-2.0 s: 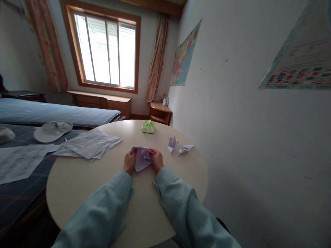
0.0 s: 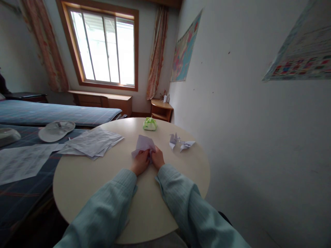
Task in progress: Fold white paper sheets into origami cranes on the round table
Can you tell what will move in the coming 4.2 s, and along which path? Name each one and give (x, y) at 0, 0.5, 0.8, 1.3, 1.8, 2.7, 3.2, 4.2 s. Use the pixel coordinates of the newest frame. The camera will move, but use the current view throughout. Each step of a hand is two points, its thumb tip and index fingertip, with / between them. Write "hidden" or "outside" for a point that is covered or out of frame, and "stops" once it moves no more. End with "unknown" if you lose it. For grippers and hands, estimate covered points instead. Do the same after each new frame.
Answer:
partly folded white paper: (145, 144) (147, 148) (147, 148) (146, 154) (145, 155) stops
left hand: (146, 159)/(151, 153) (144, 149)/(144, 140) (140, 150)/(139, 140) (138, 151)/(141, 151) (139, 148)/(143, 147) (142, 150)/(142, 149) (140, 150)/(142, 148) (138, 154)/(141, 151)

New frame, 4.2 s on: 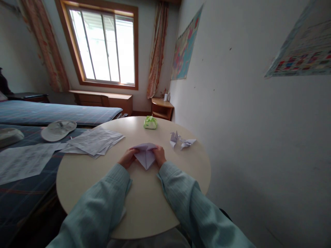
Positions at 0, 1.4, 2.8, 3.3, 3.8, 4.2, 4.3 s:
partly folded white paper: (145, 155) (145, 154) (145, 154) (145, 152) (145, 147) stops
left hand: (140, 152)/(142, 149) (142, 150)/(144, 147) (142, 150)/(144, 147) (141, 148)/(143, 146) (134, 140)/(144, 143) stops
right hand: (153, 149)/(149, 149) (152, 149)/(148, 150) (152, 149)/(149, 150) (152, 145)/(148, 148) (156, 140)/(149, 147) stops

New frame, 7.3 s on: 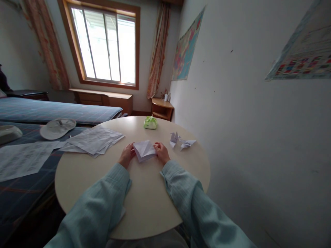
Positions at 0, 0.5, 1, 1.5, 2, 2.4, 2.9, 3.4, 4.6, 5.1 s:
left hand: (134, 144)/(137, 144) (136, 147)/(137, 143) (139, 145)/(139, 143) (147, 156)/(153, 153) (149, 159)/(151, 152) (148, 159)/(148, 145) stops
right hand: (155, 145)/(154, 144) (150, 146)/(151, 142) (148, 151)/(151, 142) (153, 148)/(153, 146) (153, 149)/(156, 149) (152, 148)/(155, 150) (151, 150)/(154, 152) (154, 145)/(159, 143) (193, 144)/(191, 143) (190, 143)/(190, 140)

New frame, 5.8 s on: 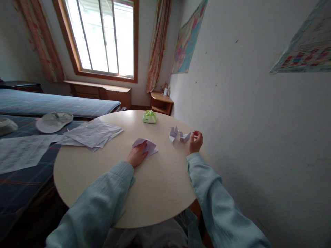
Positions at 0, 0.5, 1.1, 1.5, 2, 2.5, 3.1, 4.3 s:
left hand: (147, 152)/(147, 142) (147, 151)/(145, 139) (148, 153)/(147, 138) (150, 154)/(150, 139) (145, 151)/(144, 138) (145, 151)/(146, 147) (147, 151)/(148, 148) (145, 152)/(151, 149)
right hand: (193, 135)/(194, 132) (156, 147)/(155, 144) (151, 146)/(155, 150) (154, 145)/(156, 148) (151, 146)/(154, 152) (152, 145)/(152, 150) (150, 148)/(151, 150) (150, 151)/(149, 151)

